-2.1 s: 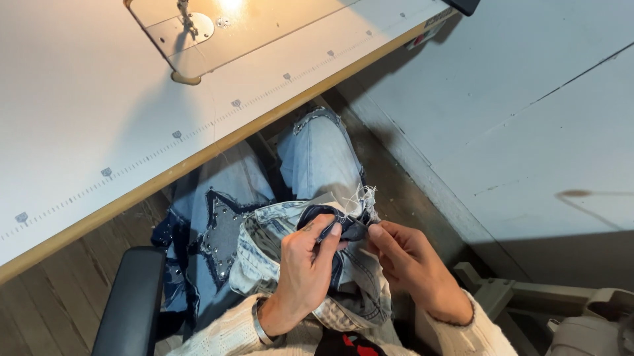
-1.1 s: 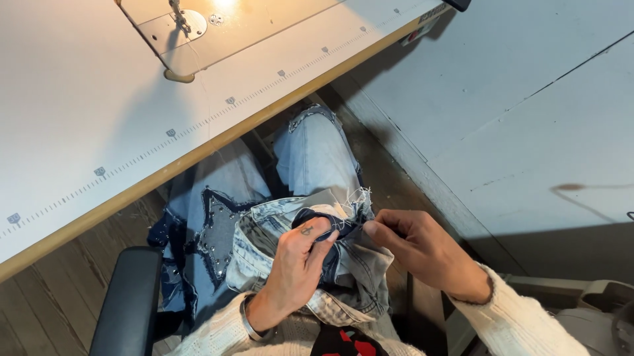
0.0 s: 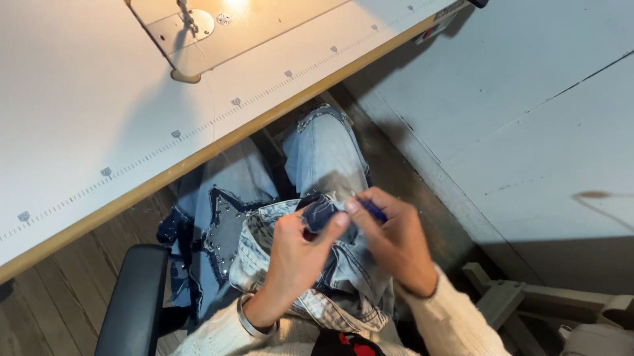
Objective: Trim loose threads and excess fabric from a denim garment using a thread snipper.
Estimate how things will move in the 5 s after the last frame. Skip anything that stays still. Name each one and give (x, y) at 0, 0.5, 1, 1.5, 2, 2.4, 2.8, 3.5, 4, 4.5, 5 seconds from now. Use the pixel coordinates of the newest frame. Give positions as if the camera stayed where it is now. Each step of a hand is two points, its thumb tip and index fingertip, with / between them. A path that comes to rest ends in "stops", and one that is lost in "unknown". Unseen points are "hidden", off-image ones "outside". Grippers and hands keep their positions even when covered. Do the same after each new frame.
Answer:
blue-handled thread snipper: (369, 207) (358, 197) (387, 217) (369, 222) (365, 222) (364, 225) (367, 226) (368, 230) (364, 229) (373, 208) (367, 203)
left hand: (345, 219)/(330, 244) (352, 220)/(332, 226) (339, 207)/(335, 225) (346, 214)/(345, 229) (347, 217)/(346, 230) (343, 215)/(341, 231) (344, 217)/(346, 229) (342, 218)/(349, 223) (345, 222)/(347, 234) (350, 229)/(357, 224) (340, 216)/(332, 213)
right hand: (347, 211)/(346, 216) (341, 200)/(346, 217) (412, 221)/(382, 239) (380, 225)/(374, 258) (377, 227)/(377, 253) (377, 229)/(373, 252) (378, 229)/(377, 250) (382, 232)/(377, 254) (376, 232)/(377, 251) (356, 223)/(347, 198) (353, 208)/(350, 208)

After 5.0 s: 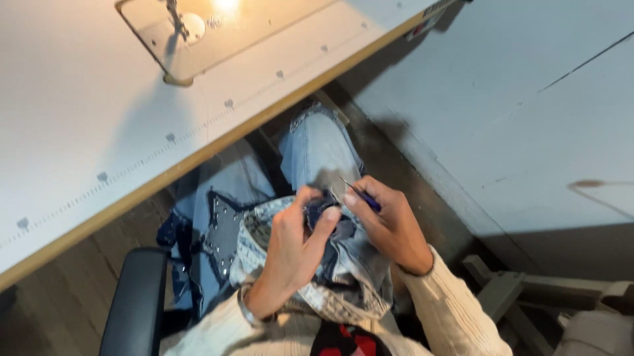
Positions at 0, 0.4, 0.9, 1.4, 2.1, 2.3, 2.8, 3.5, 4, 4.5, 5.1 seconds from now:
blue-handled thread snipper: (363, 197) (375, 190) (353, 222) (352, 220) (361, 221) (360, 225) (387, 227) (355, 205) (356, 208) (363, 196) (366, 189)
left hand: (336, 209)/(328, 208) (325, 203)/(328, 224) (326, 206)/(329, 221) (326, 209)/(332, 221) (335, 221)/(336, 224) (335, 221)/(340, 215) (318, 216)/(331, 217) (325, 218)/(332, 221) (327, 221)/(327, 232) (326, 216)/(330, 222) (317, 189)/(320, 222)
right hand: (348, 202)/(346, 203) (360, 196)/(356, 186) (367, 224)/(352, 249) (368, 219)/(355, 243) (368, 231)/(368, 252) (369, 233)/(372, 256) (373, 239)/(392, 220) (379, 228)/(365, 205) (387, 217)/(374, 208) (357, 221)/(341, 179) (349, 192)/(346, 200)

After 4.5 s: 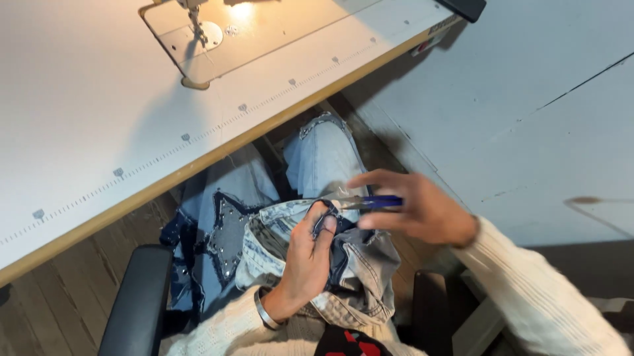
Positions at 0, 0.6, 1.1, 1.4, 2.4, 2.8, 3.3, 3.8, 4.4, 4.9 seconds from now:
light-wash denim garment with dark patch: (335, 259) (331, 256) (333, 248) (340, 250) (352, 255) (350, 254) (347, 252) (298, 231) (345, 253) (348, 253)
blue-handled thread snipper: (371, 203) (372, 197) (387, 192) (384, 188) (374, 228) (373, 225) (370, 223) (384, 217) (368, 226) (368, 227)
left hand: (332, 221)/(336, 227) (325, 193)/(326, 226) (347, 199)/(342, 205) (348, 195)/(348, 201) (357, 213)/(358, 224) (354, 211)/(351, 230) (350, 213)/(357, 218) (354, 213)/(358, 212) (350, 216)/(353, 224) (352, 219)/(350, 231)
right hand: (364, 226)/(349, 186) (356, 198)/(352, 207) (372, 192)/(368, 205) (373, 185)/(367, 197) (387, 231)/(374, 252) (384, 228)/(374, 246) (384, 229)/(374, 248) (403, 220)/(381, 230) (384, 228)/(371, 251) (382, 229)/(371, 252)

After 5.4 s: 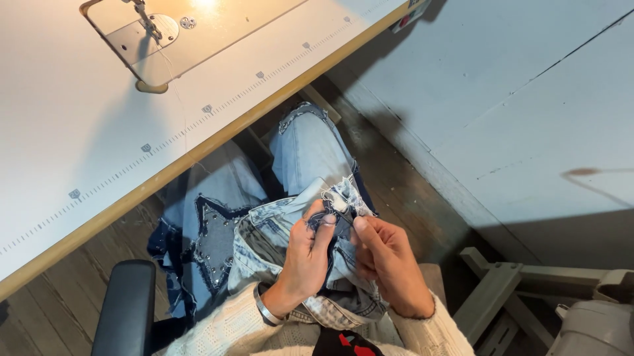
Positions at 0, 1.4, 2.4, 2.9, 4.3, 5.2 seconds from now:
light-wash denim garment with dark patch: (334, 253) (321, 254) (306, 194) (296, 193) (288, 199) (293, 197)
blue-handled thread snipper: (354, 215) (354, 197) (367, 253) (338, 256) (345, 210) (388, 237)
left hand: (332, 218)/(336, 229) (313, 204)/(313, 214) (333, 248)/(319, 231) (317, 261)/(317, 237) (307, 233)/(312, 225) (323, 214)/(332, 210)
right hand: (363, 222)/(357, 246) (355, 211)/(342, 201) (345, 256)/(349, 239) (343, 252)/(335, 226) (336, 233)/(340, 225) (402, 240)/(380, 262)

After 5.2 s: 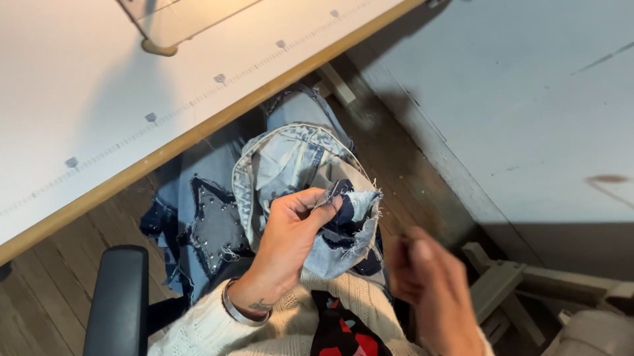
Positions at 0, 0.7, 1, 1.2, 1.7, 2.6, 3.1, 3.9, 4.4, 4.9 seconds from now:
light-wash denim garment with dark patch: (307, 186) (319, 194) (316, 193) (313, 195) (309, 195) (314, 197) (320, 196) (326, 197) (321, 195) (314, 199)
blue-handled thread snipper: (404, 238) (374, 228) (370, 224) (370, 225) (374, 224) (387, 217) (396, 253) (363, 239) (383, 239) (377, 228)
left hand: (337, 207)/(347, 204) (347, 214)/(361, 214) (346, 213)/(360, 217) (345, 213)/(356, 218) (351, 219)/(361, 227) (336, 226)/(343, 237) (342, 224)/(357, 229) (337, 227)/(354, 232) (342, 226)/(353, 227) (341, 228)/(355, 225)
right hand: (419, 244)/(392, 263) (392, 232)/(380, 266) (386, 229)/(375, 258) (383, 229)/(378, 254) (388, 230)/(379, 254) (365, 225)/(368, 235) (413, 260)/(389, 279) (371, 249)/(364, 265) (392, 256)/(404, 226) (385, 240)/(395, 227)

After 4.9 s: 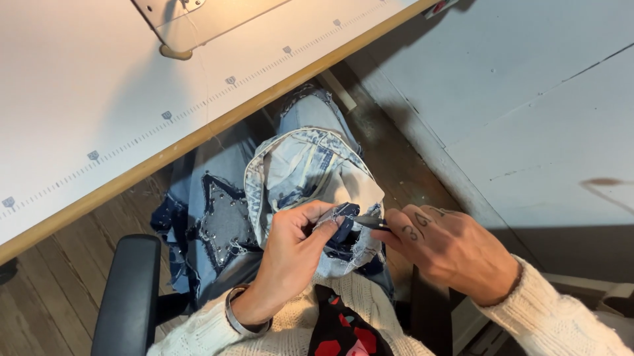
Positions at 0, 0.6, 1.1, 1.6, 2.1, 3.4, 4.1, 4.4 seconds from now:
light-wash denim garment with dark patch: (313, 194) (314, 194) (316, 195) (320, 195) stops
blue-handled thread snipper: (372, 222) (379, 215) (371, 242) (364, 237) (363, 235) (389, 232) (367, 244) (363, 244)
left hand: (338, 222)/(352, 220) (336, 220)/(348, 221) (337, 226)/(350, 214) (336, 230)/(351, 216) (336, 242)/(349, 220) (340, 241)/(346, 225) (337, 226)/(343, 210) (338, 228)/(343, 209)
right hand: (380, 234)/(390, 221) (375, 220)/(387, 216) (385, 234)/(376, 269) (381, 235)/(379, 271) (379, 235)/(380, 270) (366, 237)/(364, 235) (385, 242)/(358, 262) (380, 234)/(356, 264)

